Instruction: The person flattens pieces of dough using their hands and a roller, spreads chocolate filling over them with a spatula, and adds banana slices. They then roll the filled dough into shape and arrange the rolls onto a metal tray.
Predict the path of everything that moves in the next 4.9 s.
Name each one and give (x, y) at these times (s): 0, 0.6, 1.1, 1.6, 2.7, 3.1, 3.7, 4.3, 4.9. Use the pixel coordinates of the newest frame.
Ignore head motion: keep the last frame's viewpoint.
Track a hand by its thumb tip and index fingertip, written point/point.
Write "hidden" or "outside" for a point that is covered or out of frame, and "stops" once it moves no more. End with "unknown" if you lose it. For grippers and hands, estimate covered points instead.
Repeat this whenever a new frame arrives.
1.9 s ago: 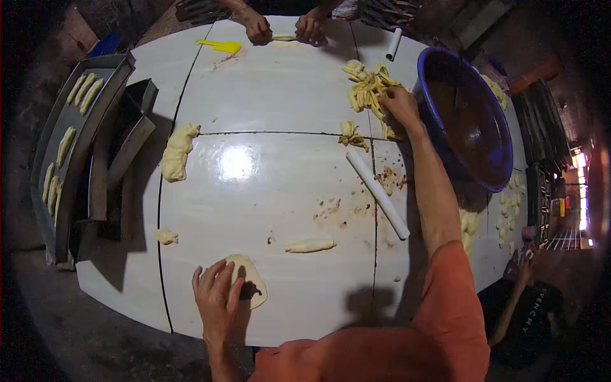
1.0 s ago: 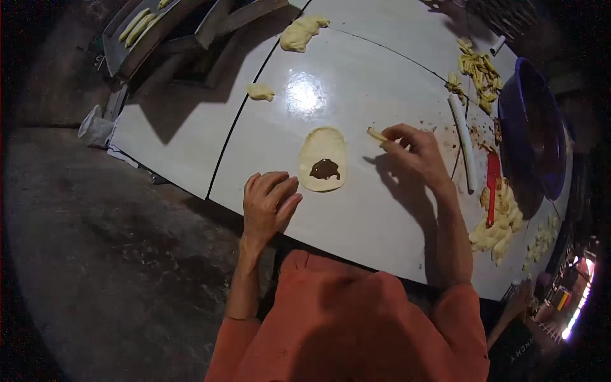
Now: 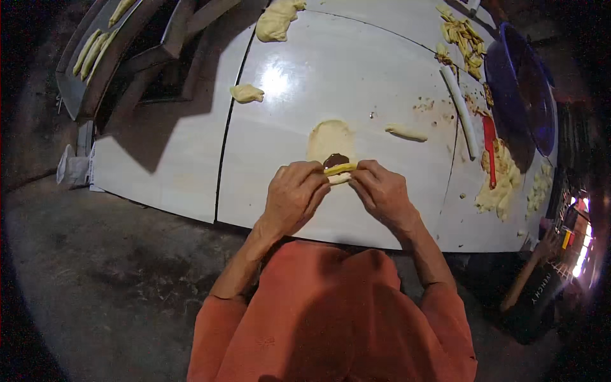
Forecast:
chocolate-topped dough piece: (331, 153) (332, 149) (331, 145) (336, 142) (331, 131) (331, 122) (352, 110) (410, 133) (402, 128)
rolled dough log: (407, 133) (407, 133) (407, 133) (407, 133) (407, 133) (407, 133) (409, 127) (411, 121) (402, 120)
left hand: (326, 188)/(324, 179) (319, 172)/(321, 157) (308, 156)/(307, 146) (325, 163)/(323, 131) (313, 145)/(316, 130) (310, 123)/(313, 108) (333, 112)/(333, 104) (391, 131)/(395, 114) (382, 123)/(383, 116)
right hand: (352, 182)/(356, 174) (351, 164)/(347, 151) (351, 146)/(359, 142) (346, 159)/(348, 126) (353, 145)/(349, 127) (351, 125)/(349, 104) (374, 115)/(371, 108) (420, 138)/(420, 121) (410, 133)/(410, 119)

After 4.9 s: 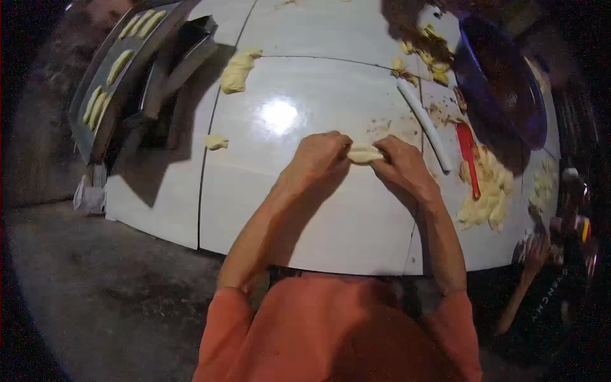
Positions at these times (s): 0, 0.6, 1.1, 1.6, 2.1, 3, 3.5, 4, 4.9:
chocolate-topped dough piece: (363, 158) (193, 127) (82, 89) (103, 89) (94, 92) stops
rolled dough log: (363, 150) (192, 117) (79, 88) (102, 87) (93, 91) stops
left hand: (345, 155)/(347, 148) (203, 139)/(197, 122) (85, 96)/(84, 89) (104, 96)/(103, 92) (110, 110)/(110, 98) (96, 202)/(91, 195) (146, 239)/(141, 229) (216, 200)/(211, 181) (250, 136)/(243, 124)
right hand: (377, 161)/(379, 147) (248, 113)/(239, 90) (99, 71)/(96, 64) (118, 73)/(114, 73) (129, 77)/(125, 76) (194, 212)/(189, 185) (303, 212)/(331, 178) (412, 213)/(430, 204) (319, 100)/(322, 97)

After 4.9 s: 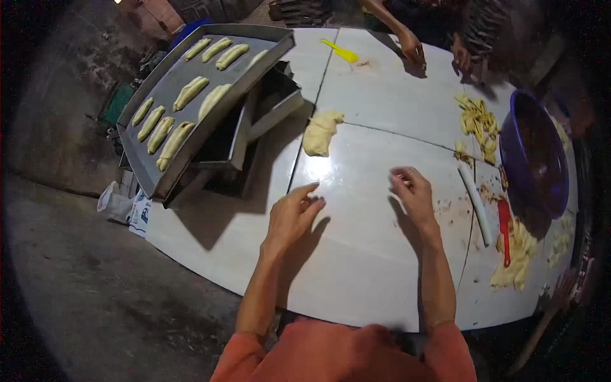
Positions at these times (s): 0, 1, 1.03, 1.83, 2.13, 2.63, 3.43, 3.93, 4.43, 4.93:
large dough lump: (322, 133) (332, 141) (332, 142) (342, 131) (323, 136) stops
oblong dough piece: hidden (353, 122) (356, 121) (399, 130) (370, 242) (359, 259) (364, 254) stops
white rolling pin: (476, 204) (476, 204) (476, 204) (476, 204) (476, 204) (476, 204) (476, 204) (477, 188) (367, 261) (369, 228)
left hand: (323, 201)/(313, 186) (340, 130)/(335, 118) (340, 130)/(335, 118) (344, 131)/(339, 111) (336, 177)/(332, 157) (346, 287)/(351, 268) (359, 276)/(355, 245) (361, 285)/(352, 247) (351, 272)/(336, 241) (352, 192)/(347, 169)
right hand: (392, 177)/(391, 172) (351, 128)/(346, 120) (352, 127)/(348, 119) (392, 139)/(385, 123) (367, 248)/(369, 237) (355, 274)/(363, 247) (369, 274)/(374, 248) (476, 212)/(488, 200) (390, 266)/(392, 246) (384, 199)/(395, 175)

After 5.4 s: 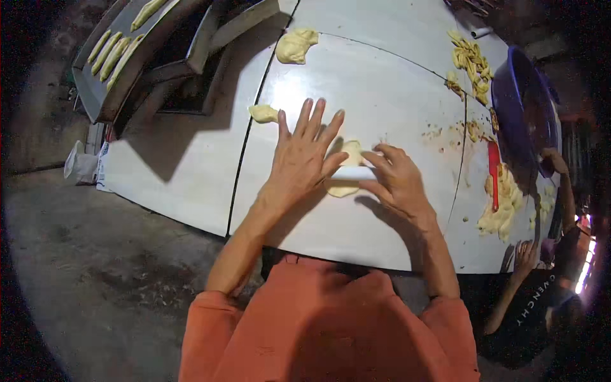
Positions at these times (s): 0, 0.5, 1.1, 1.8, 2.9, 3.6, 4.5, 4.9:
large dough lump: (296, 46) (296, 46) (296, 46) (296, 46) (307, 44) (312, 43) (301, 47) (301, 47)
teardrop-shaped dough piece: hidden hidden hidden hidden hidden (332, 31) (414, 186) (415, 185)
white rolling pin: (351, 173) (341, 210) (350, 148) (387, 111) (432, 78) stops
left hand: (341, 152)/(337, 111) (330, 214)/(319, 179) (330, 96)/(318, 69) (343, 158)/(344, 127) (311, 53)/(288, 23) (313, 53)/(318, 41) (389, 192)/(393, 167) (400, 209)/(400, 168)
right hand: (362, 181)/(370, 154) (360, 217)/(360, 194) (366, 104)/(379, 80) (390, 139)/(397, 115) (316, 49)/(308, 33) (333, 47)/(331, 44) (413, 181)/(421, 168) (396, 217)/(408, 178)

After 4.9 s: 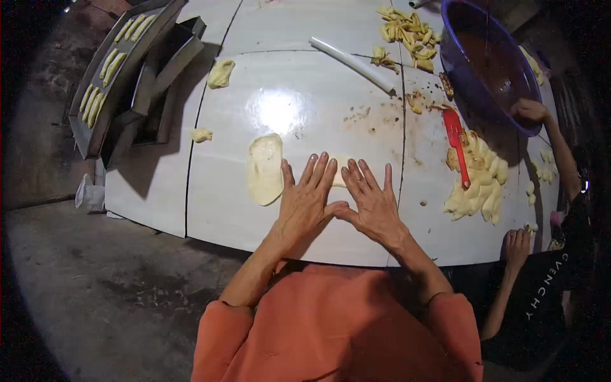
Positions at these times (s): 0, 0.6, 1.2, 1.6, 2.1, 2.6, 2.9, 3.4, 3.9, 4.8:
white rolling pin: (354, 64) (346, 59) (338, 161) (338, 141) (338, 179) (340, 184) (340, 166) (331, 127) (392, 114) (392, 114)
left hand: (342, 201)/(331, 159) (346, 220)/(339, 182) (320, 146)/(305, 121) (326, 117)/(310, 89) (320, 161)/(315, 134) (329, 196)/(316, 163) (320, 149)/(308, 126) (319, 83)/(308, 63) (342, 166)/(331, 132) (339, 227)/(333, 189)
right hand: (335, 209)/(345, 168) (361, 75)/(363, 60) (351, 143)/(360, 117) (351, 155)/(351, 129) (354, 172)/(359, 145) (354, 197)/(357, 168) (355, 149)/(364, 124) (351, 113)/(353, 85) (337, 169)/(344, 134) (456, 154)/(466, 150)

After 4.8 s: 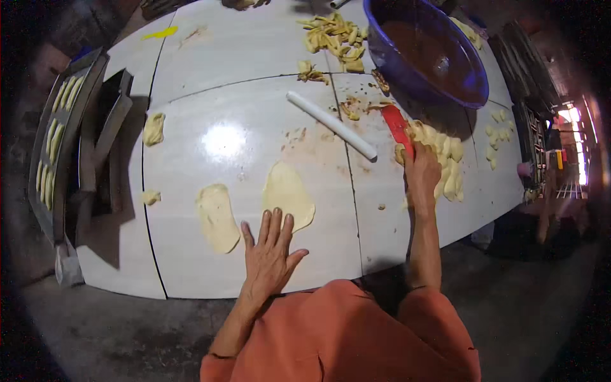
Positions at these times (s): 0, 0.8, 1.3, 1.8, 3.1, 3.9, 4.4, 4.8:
red spatula: (401, 133) (414, 54) (416, 68) (425, 69) (309, 191) (421, 67) (416, 73) (422, 71)
left hand: (305, 251)/(288, 216) (300, 261)/(288, 236) (297, 259)/(287, 238) (296, 258)/(284, 237) (302, 249)/(289, 227) (296, 258)/(285, 238) stops
right hand: (404, 146)/(414, 138) (428, 56)/(426, 47) (421, 74)/(419, 71) (432, 72)/(427, 72) (331, 198)/(328, 186) (429, 82)/(426, 79) (421, 75)/(421, 71) (430, 74)/(426, 74)

